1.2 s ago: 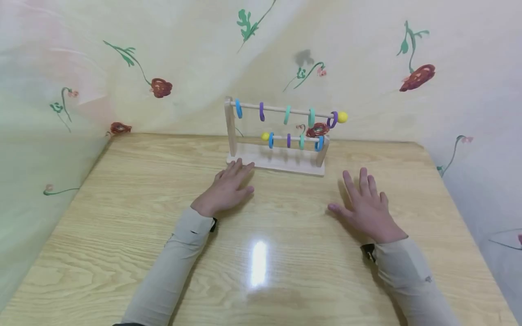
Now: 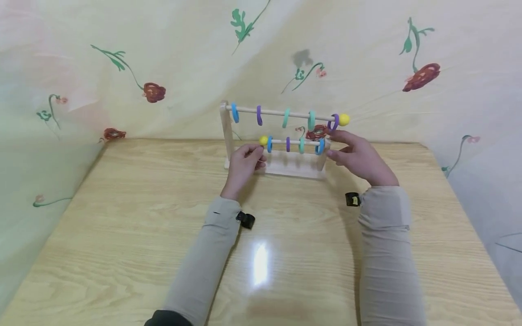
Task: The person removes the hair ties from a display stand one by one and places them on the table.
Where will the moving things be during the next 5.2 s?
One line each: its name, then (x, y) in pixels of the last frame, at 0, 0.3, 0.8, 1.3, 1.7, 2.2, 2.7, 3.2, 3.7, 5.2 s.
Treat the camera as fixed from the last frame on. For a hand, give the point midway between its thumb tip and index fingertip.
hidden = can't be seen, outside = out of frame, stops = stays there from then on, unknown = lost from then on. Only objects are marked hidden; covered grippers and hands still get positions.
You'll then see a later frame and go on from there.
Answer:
blue hair tie: (270, 144) (271, 144) (271, 146) (269, 140) (268, 137) (264, 138) (249, 142) (255, 147) (261, 153) (226, 210)
left hand: (272, 149) (278, 151) (282, 153) (278, 147) (273, 142) (265, 141) (255, 142) (262, 148) (267, 153) (232, 213)
right hand: (335, 142) (329, 143) (331, 142) (334, 140) (336, 140) (336, 140) (337, 141) (336, 141) (336, 142) (327, 156)

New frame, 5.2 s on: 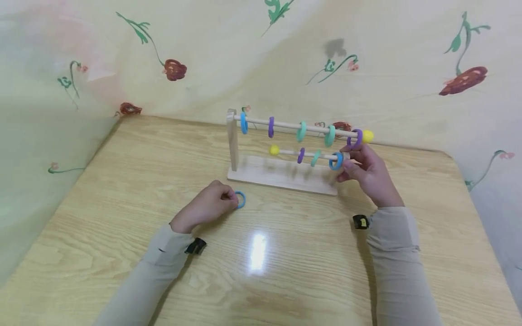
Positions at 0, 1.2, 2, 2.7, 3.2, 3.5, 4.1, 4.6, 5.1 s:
blue hair tie: (239, 200) (231, 186) stops
purple hair tie: (301, 156) (301, 156) (305, 156) (309, 161) (299, 157) (293, 154) (286, 150) (271, 139) (270, 155)
left hand: (244, 204) (251, 185) (311, 163) (319, 171) (308, 166) (303, 162) (296, 158) (282, 149) (280, 161)

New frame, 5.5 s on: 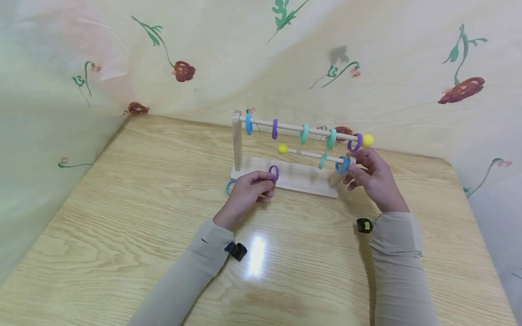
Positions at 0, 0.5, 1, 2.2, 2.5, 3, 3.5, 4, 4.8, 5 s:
purple hair tie: (273, 173) (264, 192) (264, 198) (248, 189) stops
left hand: (282, 181) (276, 202) (270, 209) (261, 194) (260, 193) (264, 195) (289, 197) (307, 179) (333, 169) (331, 166)

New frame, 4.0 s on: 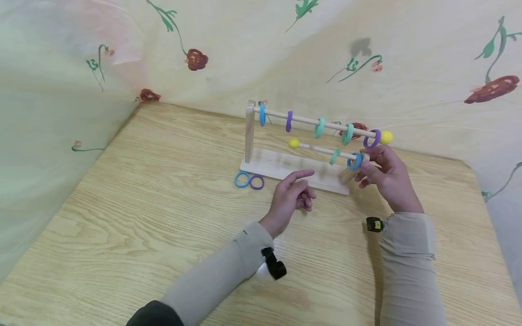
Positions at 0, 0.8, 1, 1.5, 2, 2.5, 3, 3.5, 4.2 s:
left hand: (319, 176) (347, 167) (345, 163) (350, 165) (355, 169) stops

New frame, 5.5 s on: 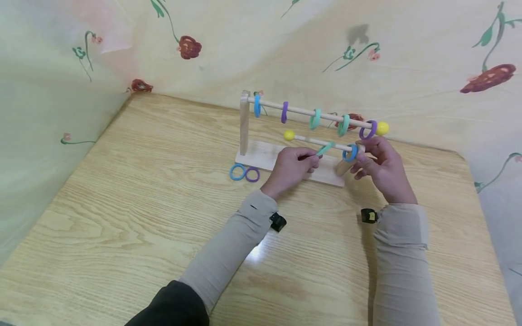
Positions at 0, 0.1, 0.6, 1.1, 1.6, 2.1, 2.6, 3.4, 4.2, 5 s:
mint green hair tie: (325, 149) (325, 149) (317, 152) (296, 145) (295, 139) (296, 139) (290, 137) (276, 153) (273, 182) (272, 189)
left hand: (328, 158) (327, 157) (319, 160) (300, 154) (297, 144) (299, 144) (290, 133) (283, 144) (282, 184) (274, 191)

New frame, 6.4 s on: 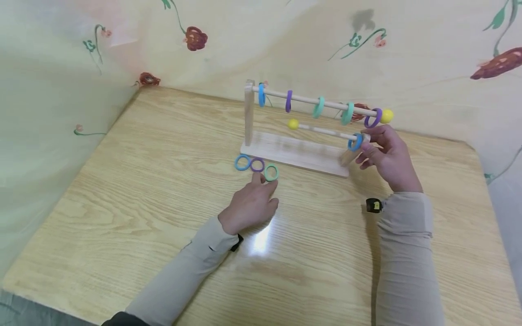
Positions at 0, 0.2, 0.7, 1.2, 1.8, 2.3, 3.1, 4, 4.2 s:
left hand: (279, 199) (280, 197) (282, 188) (281, 199) (325, 198) (367, 147) (363, 160) (364, 151) (362, 149)

